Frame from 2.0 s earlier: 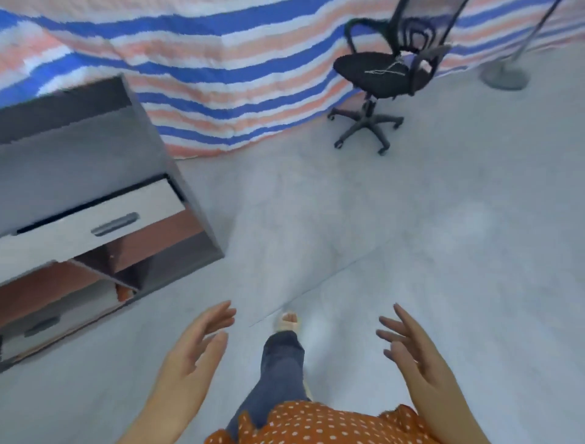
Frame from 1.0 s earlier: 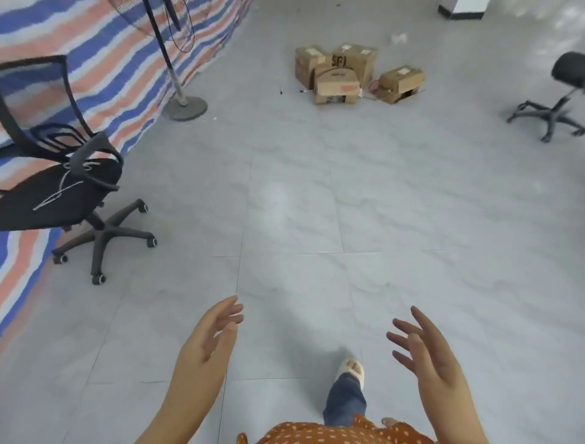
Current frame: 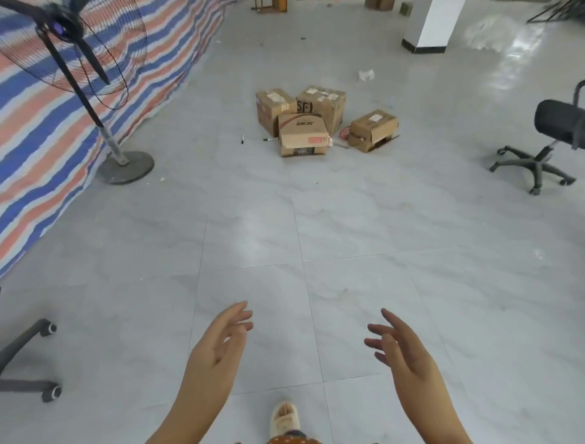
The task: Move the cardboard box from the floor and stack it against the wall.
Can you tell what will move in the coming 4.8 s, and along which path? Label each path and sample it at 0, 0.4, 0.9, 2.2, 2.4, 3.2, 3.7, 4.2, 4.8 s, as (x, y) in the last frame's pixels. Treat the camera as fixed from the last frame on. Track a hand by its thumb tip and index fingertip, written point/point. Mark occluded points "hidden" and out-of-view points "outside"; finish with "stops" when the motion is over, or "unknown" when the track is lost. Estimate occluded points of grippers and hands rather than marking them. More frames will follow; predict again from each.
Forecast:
oblong cardboard box with white shipping label and loose tape: (373, 130) (373, 130) (373, 130) (373, 130) (373, 130) (373, 130) (372, 129) (378, 87) (380, 43)
left hand: (241, 328)/(251, 306) (262, 230)/(270, 214) (320, 136)/(326, 126) (355, 48)/(357, 44) (358, 50)/(361, 45) (359, 102)/(358, 105) (358, 118)/(356, 123) (368, 72)/(370, 73) (373, 29)/(372, 29)
right hand: (386, 339)/(377, 313) (370, 240)/(363, 224) (398, 144)/(393, 134) (401, 56)/(399, 55) (400, 55)/(398, 56) (387, 107)/(386, 111) (377, 125)/(378, 130) (392, 78)/(392, 82) (400, 32)/(397, 31)

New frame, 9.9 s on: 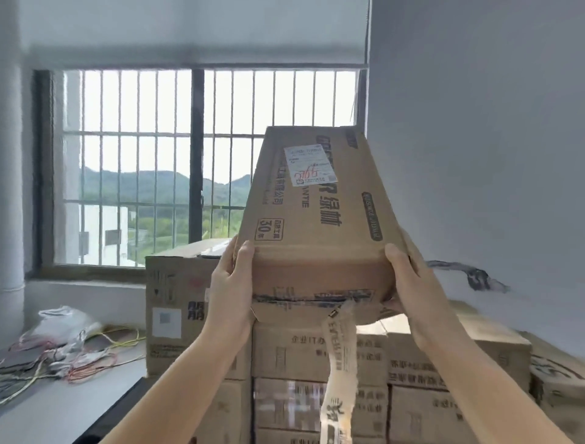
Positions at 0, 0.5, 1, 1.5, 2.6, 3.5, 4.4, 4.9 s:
oblong cardboard box with white shipping label and loose tape: (317, 224) (301, 212) (289, 241) (291, 240) (289, 253) hidden hidden hidden
left hand: (250, 241)/(251, 227) (265, 206)/(272, 203) (264, 219)/(263, 216) (266, 239)/(265, 236) (272, 344)/(279, 336) outside unknown
right hand: (386, 239)/(393, 213) (335, 206)/(339, 195) (311, 221)/(320, 210) (311, 237)/(317, 224) (356, 359)/(362, 350) unknown

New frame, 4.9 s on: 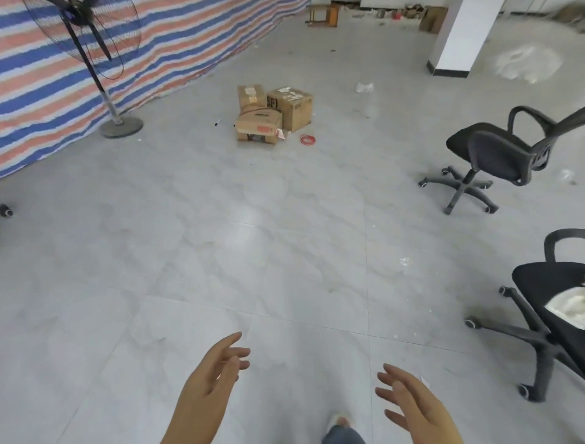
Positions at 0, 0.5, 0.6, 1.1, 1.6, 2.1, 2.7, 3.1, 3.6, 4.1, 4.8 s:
cardboard box with red and black curved stripe: (259, 125) (259, 125) (259, 125) (259, 125) (259, 125) (259, 125) (259, 125) (259, 125) (259, 125) (264, 126) (259, 86)
left hand: (231, 363)/(245, 340) (316, 206)/(323, 194) (321, 195)/(328, 183) (290, 125)/(295, 117) (286, 97)/(290, 92) (292, 72)/(294, 68) (267, 50)/(268, 46) (263, 57)/(261, 55) (268, 101)/(267, 104) (267, 123)/(268, 129) (252, 79)/(254, 81)
right hand: (393, 389)/(378, 376) (414, 211)/(405, 205) (407, 199)/(398, 193) (361, 133)/(355, 130) (342, 100)/(337, 98) (336, 69)/(332, 67) (305, 45)/(302, 46) (290, 45)/(288, 50) (275, 89)/(274, 93) (274, 109)/(275, 113) (265, 66)/(263, 67)

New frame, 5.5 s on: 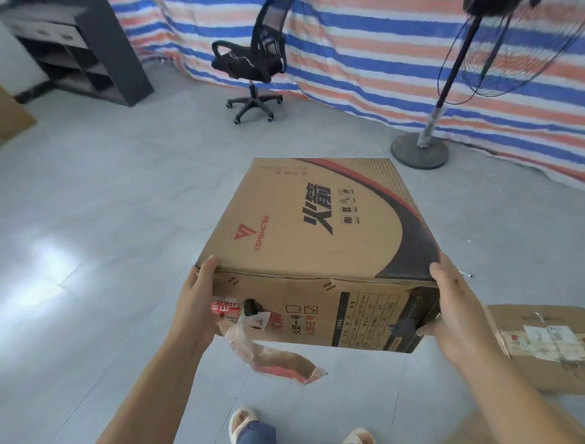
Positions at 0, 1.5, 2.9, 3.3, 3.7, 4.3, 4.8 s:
cardboard box with red and black curved stripe: (320, 252) (72, 167) outside outside outside outside outside
left hand: (214, 256)/(223, 262) outside outside outside outside outside outside
right hand: (434, 265)/(419, 250) (120, 124)/(110, 121) outside outside outside outside outside

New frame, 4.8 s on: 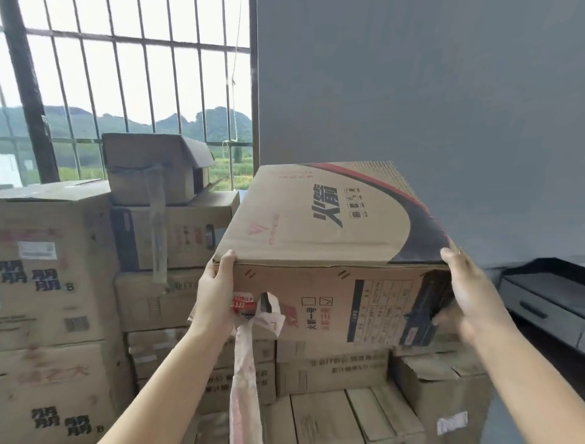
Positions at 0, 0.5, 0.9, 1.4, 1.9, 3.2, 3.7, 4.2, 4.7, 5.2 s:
cardboard box with red and black curved stripe: (336, 252) (307, 194) (292, 220) (292, 219) (294, 215) hidden hidden hidden hidden hidden
left hand: (230, 250)/(237, 250) (251, 186)/(253, 187) (243, 209)/(237, 209) (248, 215)/(236, 208) (245, 232)/(244, 217) outside unknown
right hand: (444, 246)/(434, 236) (369, 197)/(368, 195) (336, 206)/(337, 206) (333, 202)/(331, 206) (335, 223)/(338, 213) unknown

